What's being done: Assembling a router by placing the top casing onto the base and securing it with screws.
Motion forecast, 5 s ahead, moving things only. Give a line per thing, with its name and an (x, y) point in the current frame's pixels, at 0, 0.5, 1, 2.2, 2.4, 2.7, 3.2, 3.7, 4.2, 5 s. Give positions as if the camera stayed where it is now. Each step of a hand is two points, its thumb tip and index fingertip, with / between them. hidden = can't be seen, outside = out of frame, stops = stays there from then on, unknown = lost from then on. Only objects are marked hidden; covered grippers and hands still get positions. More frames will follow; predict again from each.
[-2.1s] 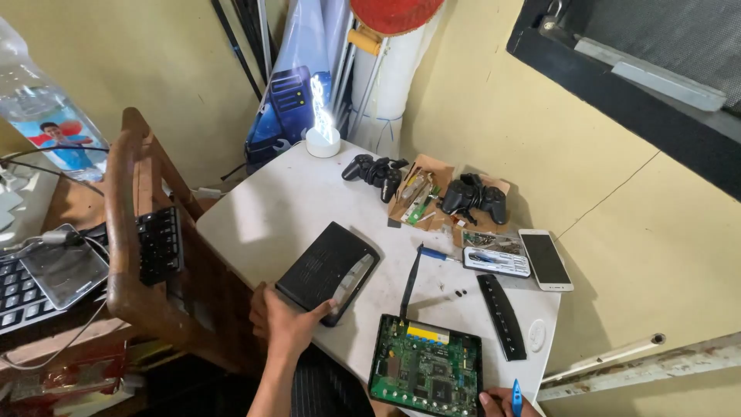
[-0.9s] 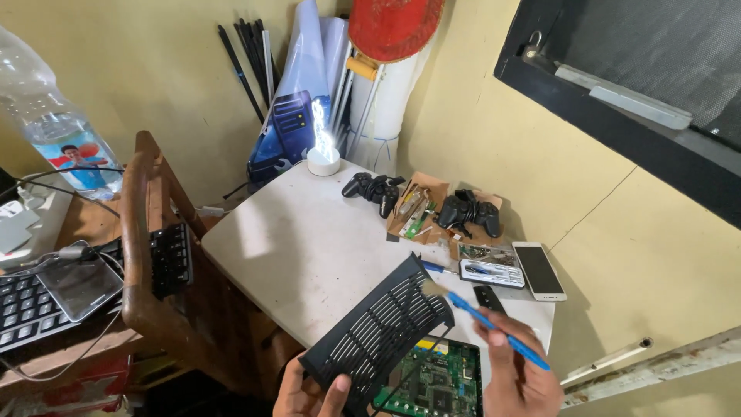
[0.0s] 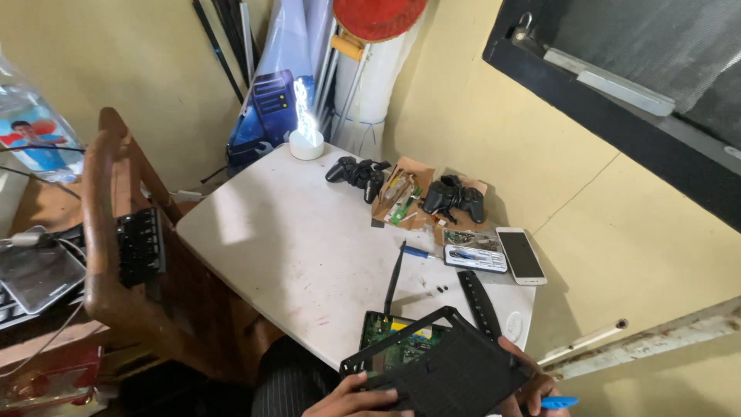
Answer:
black vented router top cover: (446, 371) (439, 405) (420, 403) (413, 348) (414, 347) (413, 347) (413, 347) (414, 360) (427, 378) (449, 388)
router base with circuit board and antenna: (405, 345) (405, 345) (405, 345) (405, 345) (405, 345) (405, 345) (415, 351) (416, 362) (427, 369) (443, 372)
blue-handled brush: (546, 403) outside outside (493, 360) (494, 359) (492, 364) (493, 364) (498, 370) (504, 384) (525, 387)
left hand: outside/(412, 410) (387, 411)/(385, 374) (372, 410)/(361, 387) (375, 342)/(363, 324) (376, 342)/(365, 329) (376, 342)/(362, 328) (372, 337)/(360, 327) (376, 345)/(372, 337) (396, 379)/(384, 352) (409, 400)/(397, 381)

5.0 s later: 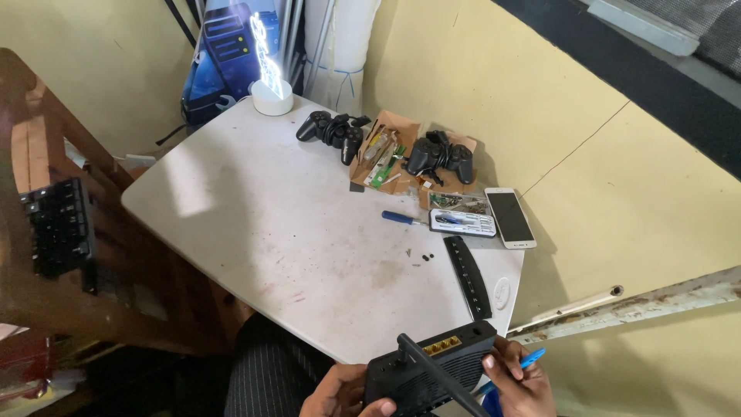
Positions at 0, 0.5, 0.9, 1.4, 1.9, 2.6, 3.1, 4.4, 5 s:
black vented router top cover: (438, 376) (428, 380) (427, 378) (412, 390) (399, 389) (420, 371) (408, 331) (402, 313) (399, 312)
router base with circuit board and antenna: (432, 370) (425, 370) (423, 365) (412, 379) (401, 384) (422, 379) (409, 341) (402, 320) (399, 320)
blue-handled brush: (515, 368) (525, 385) (511, 386) (534, 407) (520, 413) (530, 379) (490, 335) (482, 337) (374, 324)
left hand: (395, 397)/(381, 374) (368, 384)/(363, 350) (363, 395)/(353, 352) (341, 369)/(337, 339) (339, 353)/(344, 337) (362, 370)/(351, 331) (362, 321)/(345, 300) (352, 319)/(346, 301) (359, 343)/(368, 340)
right hand: (487, 360)/(516, 376) (492, 370)/(521, 398) (486, 370)/(515, 397) (479, 404)/outside outside (488, 368)/(524, 399) (459, 328)/(486, 349) (455, 334)/(460, 333) (457, 293)/(456, 274)

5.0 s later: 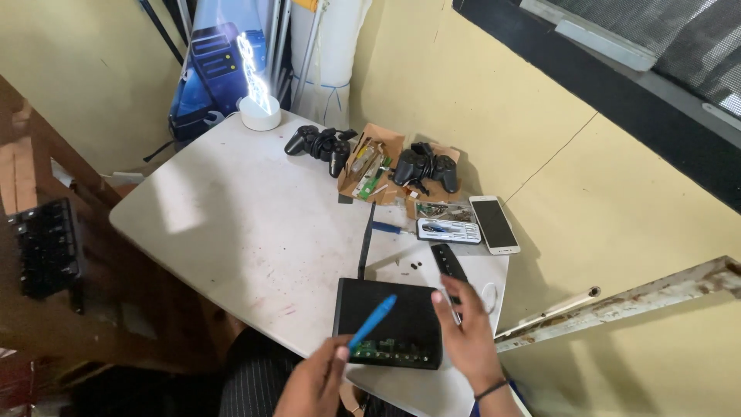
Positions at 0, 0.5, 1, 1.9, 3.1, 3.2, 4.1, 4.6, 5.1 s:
blue-handled brush: (362, 331) (300, 292) stops
curved black router front panel: (450, 269) (457, 319) (427, 389) (388, 357) (404, 393) (398, 389) (389, 356) (389, 352) (389, 349)
left hand: (348, 350)/(357, 348) (294, 306)/(288, 288) (398, 407)/(394, 380) (361, 372)/(337, 333) (399, 394)/(391, 343) (389, 403)/(374, 356) (355, 376)/(345, 344) (351, 367)/(345, 340) (345, 370)/(343, 345)
right hand: (441, 298)/(441, 280) (452, 328)/(473, 304) (422, 398)/(441, 365) (426, 378)/(436, 352) (414, 399)/(418, 378) (434, 391)/(442, 376) (421, 378)/(429, 345) stops

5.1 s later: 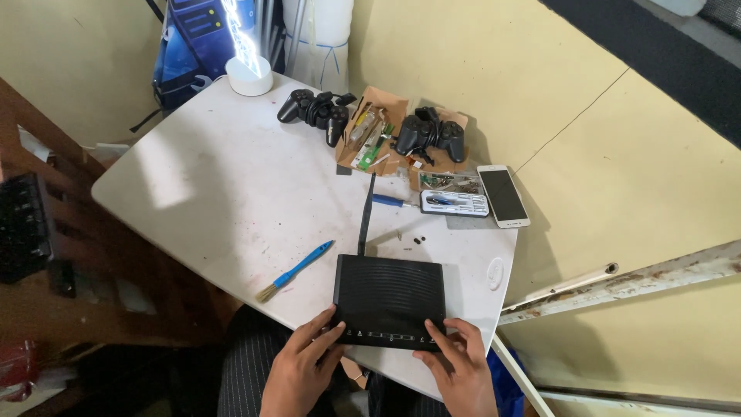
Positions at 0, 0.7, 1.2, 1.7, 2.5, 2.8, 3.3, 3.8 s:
black vented router top cover: (389, 298) (389, 298) (389, 298) (389, 298) (389, 298) (389, 292) (387, 303) (399, 319)
router base with circuit board and antenna: (389, 305) (389, 305) (389, 305) (389, 305) (389, 305) (389, 299) (387, 310) (399, 327)
curved black router front panel: (389, 331) (390, 331) (389, 329) (390, 331) (389, 328) (390, 325) (387, 336) (404, 342)
left hand: (344, 349)/(342, 324) (344, 348)/(342, 322) (345, 347)/(343, 321) (347, 348)/(343, 322) (345, 338)/(341, 313) (346, 333)/(330, 295) (342, 353)/(336, 306) (350, 354)/(363, 324)
right hand: (418, 356)/(428, 323) (418, 355)/(437, 330) (420, 351)/(436, 327) (420, 354)/(435, 326) (426, 343)/(439, 320) (427, 341)/(447, 308) (423, 361)/(438, 321) (452, 361)/(460, 332)

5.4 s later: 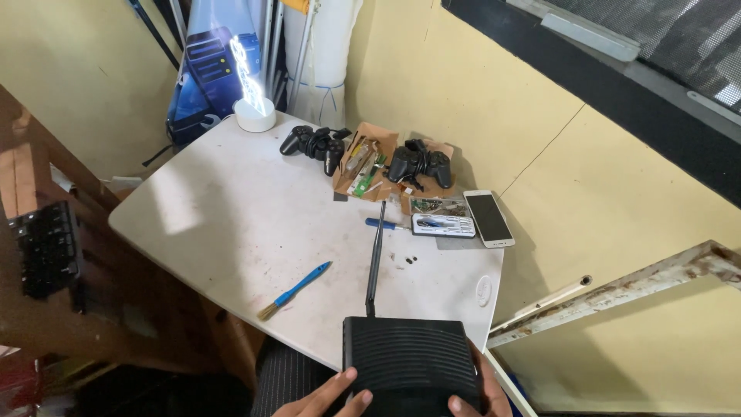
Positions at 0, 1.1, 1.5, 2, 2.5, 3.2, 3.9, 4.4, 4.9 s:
router base with circuit board and antenna: (410, 373) (418, 361) (421, 370) (423, 375) (427, 368) (415, 359) (399, 340) (400, 341) (401, 347)
left hand: outside/(372, 395) (379, 409)/(382, 376) unknown

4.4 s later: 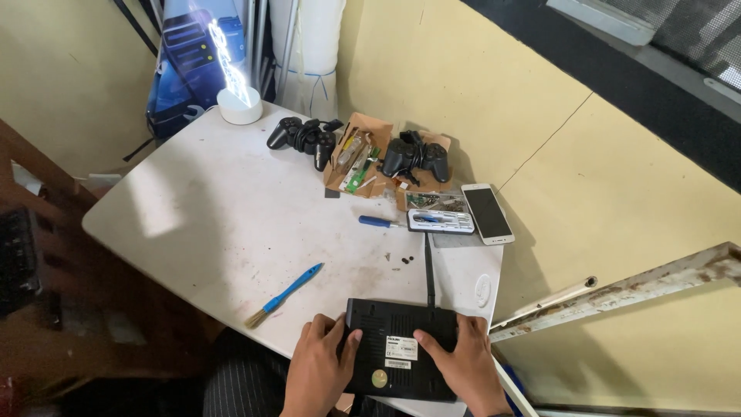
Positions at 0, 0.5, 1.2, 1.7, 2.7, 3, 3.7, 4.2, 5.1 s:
router base with circuit board and antenna: (401, 350) (402, 355) (405, 361) (406, 357) (362, 329) (377, 301) (375, 303) (377, 313) (373, 318)
left hand: (358, 333)/(349, 313) (358, 335)/(349, 319) (361, 338)/(354, 324) (363, 336)/(353, 319) (342, 353)/(319, 341) (368, 359)/(353, 360) (292, 341)/(283, 320) (323, 391)/(320, 364) (332, 294)/(340, 269)
right hand: (418, 329)/(456, 309) (433, 301)/(439, 302) (438, 308)/(449, 295) (438, 298)/(450, 283) (319, 266)/(306, 254) (304, 306)/(283, 308) (383, 345)/(424, 283) (405, 368)/(420, 287) (418, 257)/(411, 252)

